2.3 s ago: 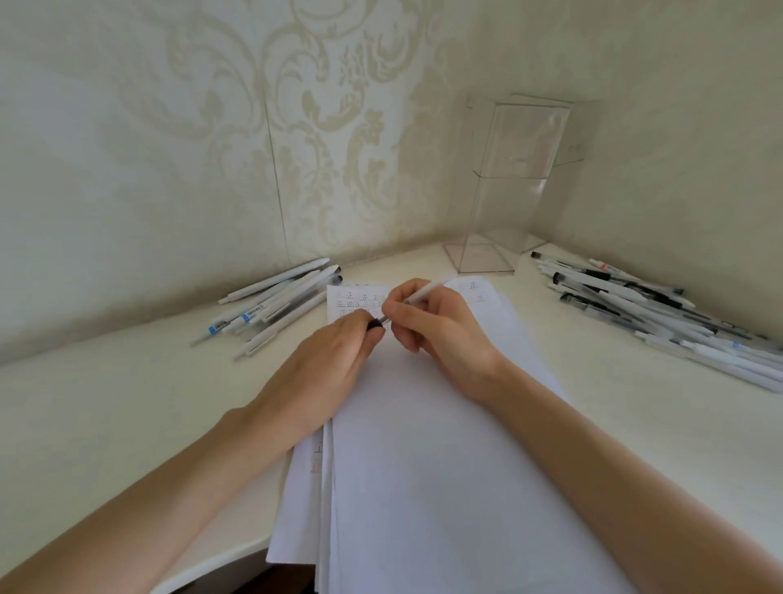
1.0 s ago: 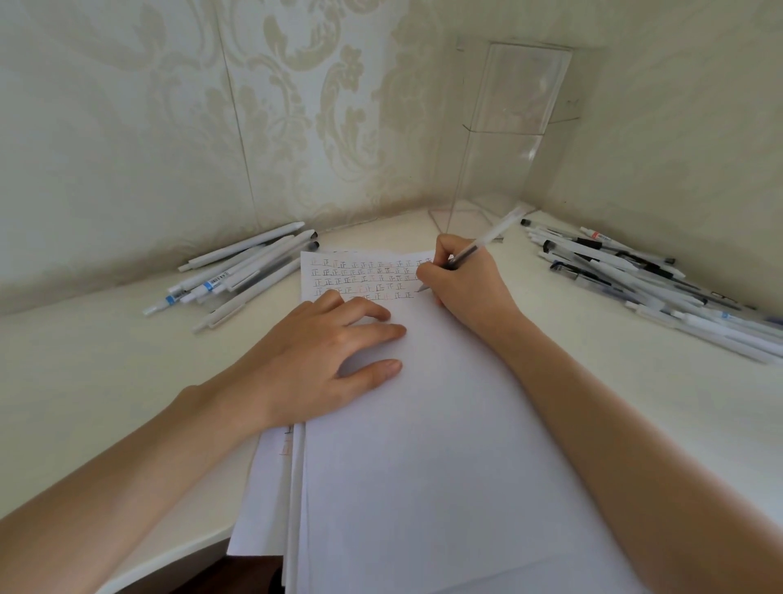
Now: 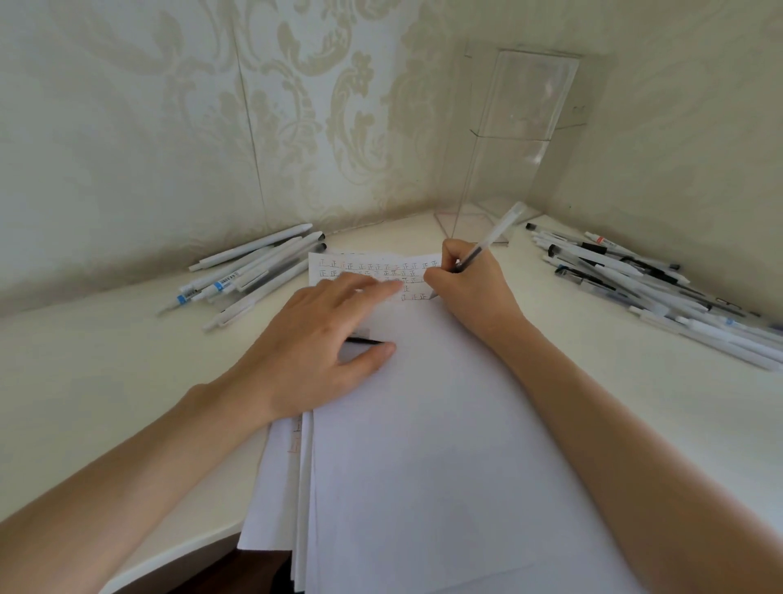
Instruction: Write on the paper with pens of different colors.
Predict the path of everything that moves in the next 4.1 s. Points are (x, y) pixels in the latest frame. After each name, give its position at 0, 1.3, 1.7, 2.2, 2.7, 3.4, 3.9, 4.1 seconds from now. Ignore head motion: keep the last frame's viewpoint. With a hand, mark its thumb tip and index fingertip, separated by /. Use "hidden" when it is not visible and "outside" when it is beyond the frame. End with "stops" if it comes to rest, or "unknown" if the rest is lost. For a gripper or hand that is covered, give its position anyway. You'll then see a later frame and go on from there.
clear pen with black grip: (477, 251) (408, 274) (229, 233) (254, 246) stops
translucent pen with dark end: hidden hidden hidden hidden (583, 247) (451, 311) (456, 325) (459, 323)
left hand: (390, 342)/(399, 286) (358, 304)/(361, 294) (214, 247)/(214, 234) (438, 421)/(465, 359) (435, 382)/(444, 343) (403, 325)/(390, 321) (425, 338)/(400, 346) (435, 344)/(409, 343)
right hand: (436, 277)/(454, 277) (374, 239)/(377, 279) (402, 242)/(403, 267) (557, 265)/(549, 254) (569, 251)/(575, 245) (433, 312)/(441, 310) (443, 316)/(422, 328) (449, 316)/(421, 328)

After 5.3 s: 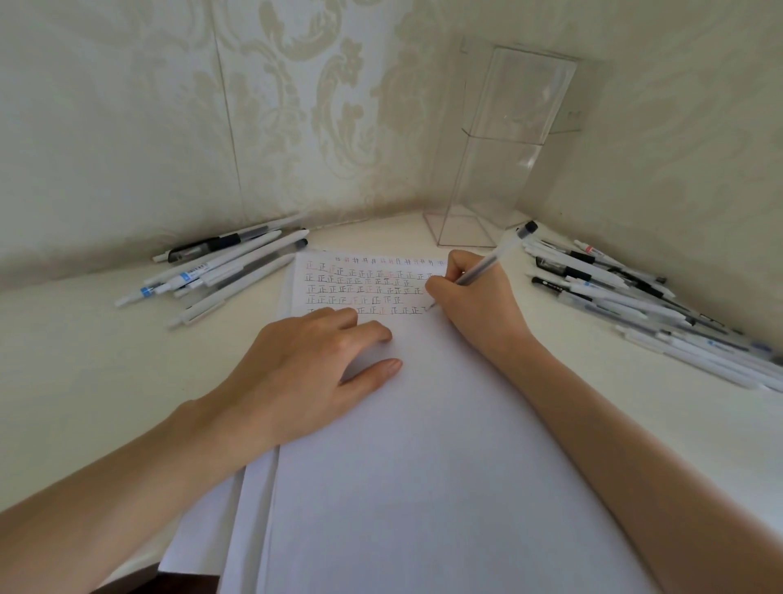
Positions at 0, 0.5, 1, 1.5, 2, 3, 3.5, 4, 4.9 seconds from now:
translucent pen with dark end: (481, 266) (483, 266) (480, 275) (444, 287) (440, 309) (220, 246) stops
white retractable pen: hidden hidden hidden hidden hidden hidden (635, 310) (576, 285) (501, 267)
left hand: (401, 357)/(391, 340) (400, 359)/(392, 341) (355, 318)/(365, 284) (370, 313)/(364, 302) (373, 336)/(375, 326) (383, 317)/(378, 305) (433, 371)/(444, 344) (431, 371)/(448, 341) (423, 364)/(441, 342)
right hand: (434, 284)/(457, 288) (432, 286)/(449, 290) (421, 252)/(444, 276) (422, 250)/(425, 288) (395, 275)/(402, 320) (498, 277)/(495, 282) (587, 297)/(586, 281) (491, 253)/(515, 279) (489, 216)/(456, 264)

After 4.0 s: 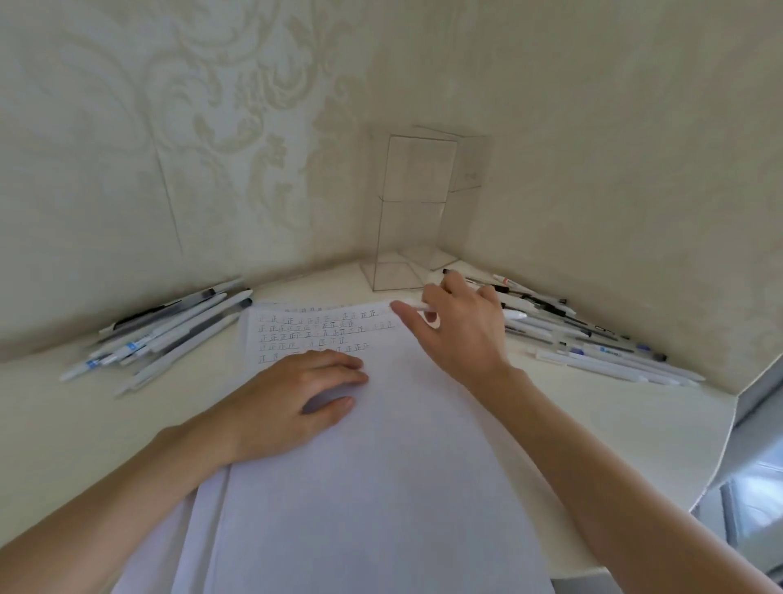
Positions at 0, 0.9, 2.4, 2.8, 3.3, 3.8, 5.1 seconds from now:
white retractable pen: (477, 314) (410, 306) (425, 302) (423, 301) (358, 342) (319, 289) (191, 308)
left hand: (358, 401)/(378, 374) (353, 397)/(373, 376) (365, 412)/(390, 371) (365, 414)/(392, 371) (364, 397)/(366, 322) (304, 330)/(317, 318) (355, 406)/(371, 378)
right hand: (406, 295)/(431, 314) (393, 267)/(378, 307) (384, 324)/(398, 325) (382, 325)/(404, 324) (384, 324)/(364, 297) (356, 308)/(361, 269) (475, 299)/(475, 298)

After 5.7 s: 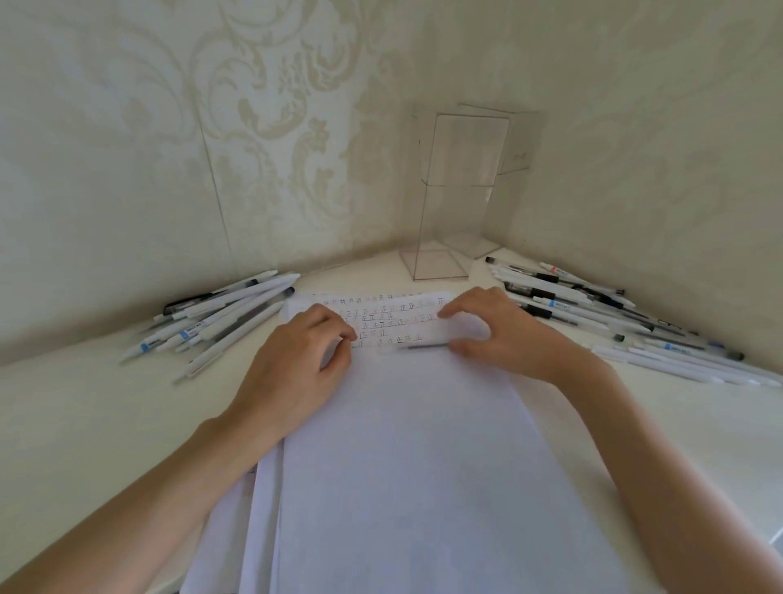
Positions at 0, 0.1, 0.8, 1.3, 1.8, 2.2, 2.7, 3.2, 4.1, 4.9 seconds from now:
translucent pen with blue end: (450, 345) (444, 341) (406, 327) (431, 302) (407, 343) (396, 319) (413, 323) (488, 303) (477, 296) (476, 296)
left hand: (342, 338)/(353, 339) (343, 342)/(353, 343) (371, 349)/(367, 352) (344, 323)/(325, 288) (346, 343)/(346, 343) (383, 343)/(372, 339) (386, 342)/(370, 358) (419, 384)/(425, 339) (420, 374)/(438, 336) (421, 372)/(437, 336)
right hand: (448, 342)/(434, 317) (446, 348)/(438, 339) (405, 322)/(402, 324) (424, 312)/(408, 303) (400, 334)/(418, 345) (399, 311)/(402, 316) (403, 319)/(385, 330) (424, 302)/(434, 309) (434, 313)/(449, 317) (431, 310)/(446, 318)

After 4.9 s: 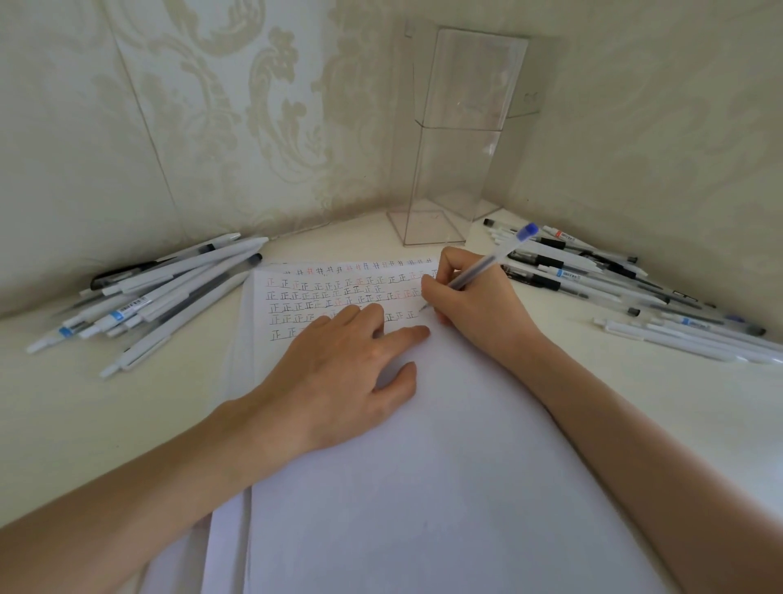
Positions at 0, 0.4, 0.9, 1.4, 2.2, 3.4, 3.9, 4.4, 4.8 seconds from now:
translucent pen with blue end: (480, 266) (481, 263) (486, 271) (456, 285) outside hidden hidden hidden hidden
white retractable pen with blue label: hidden hidden hidden hidden hidden (680, 352) (619, 306) (487, 284) (464, 268)
left hand: (418, 361)/(434, 313) (417, 357)/(432, 311) (401, 319)/(394, 294) (414, 317)/(398, 311) outside (530, 398)/(529, 360) (421, 405)/(432, 350) (405, 395)/(428, 345) (407, 393)/(427, 347)
right hand: (426, 282)/(444, 292) (433, 287)/(456, 289) (434, 239)/(426, 290) (413, 263)/(420, 301) outside (645, 336)/(648, 318) (578, 303)/(569, 289) (415, 287)/(452, 302) (458, 237)/(456, 225)

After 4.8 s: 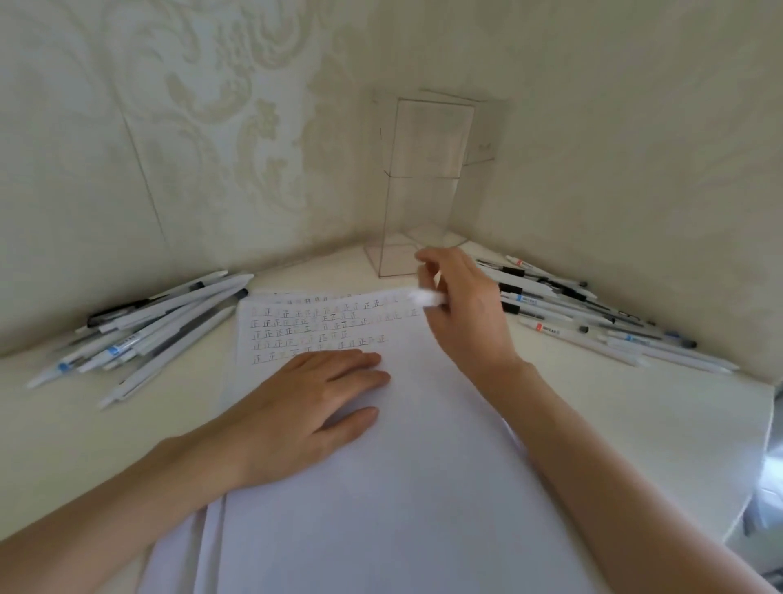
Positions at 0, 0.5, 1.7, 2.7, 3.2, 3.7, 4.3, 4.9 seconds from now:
white retractable pen with blue label: (428, 298) (453, 284) (440, 290) (379, 341) (370, 328) (140, 298) (150, 303) (150, 303)
clear pen with black cap: (526, 312) (526, 312) (526, 312) (526, 312) (526, 312) (526, 312) (517, 312) (366, 358)
left hand: (379, 410)/(399, 370) (388, 404)/(399, 373) (398, 416)/(417, 356) (395, 402)/(381, 321) (382, 396)/(389, 353) (136, 326)/(151, 303) (380, 442)/(410, 395) (330, 363)/(321, 337)
right hand: (422, 272)/(420, 261) (402, 303)/(418, 307) (403, 310)/(418, 312) (388, 310)/(368, 289) (365, 304)/(358, 269) (362, 310)/(348, 271) (504, 303)/(496, 294) (350, 353)/(337, 351)

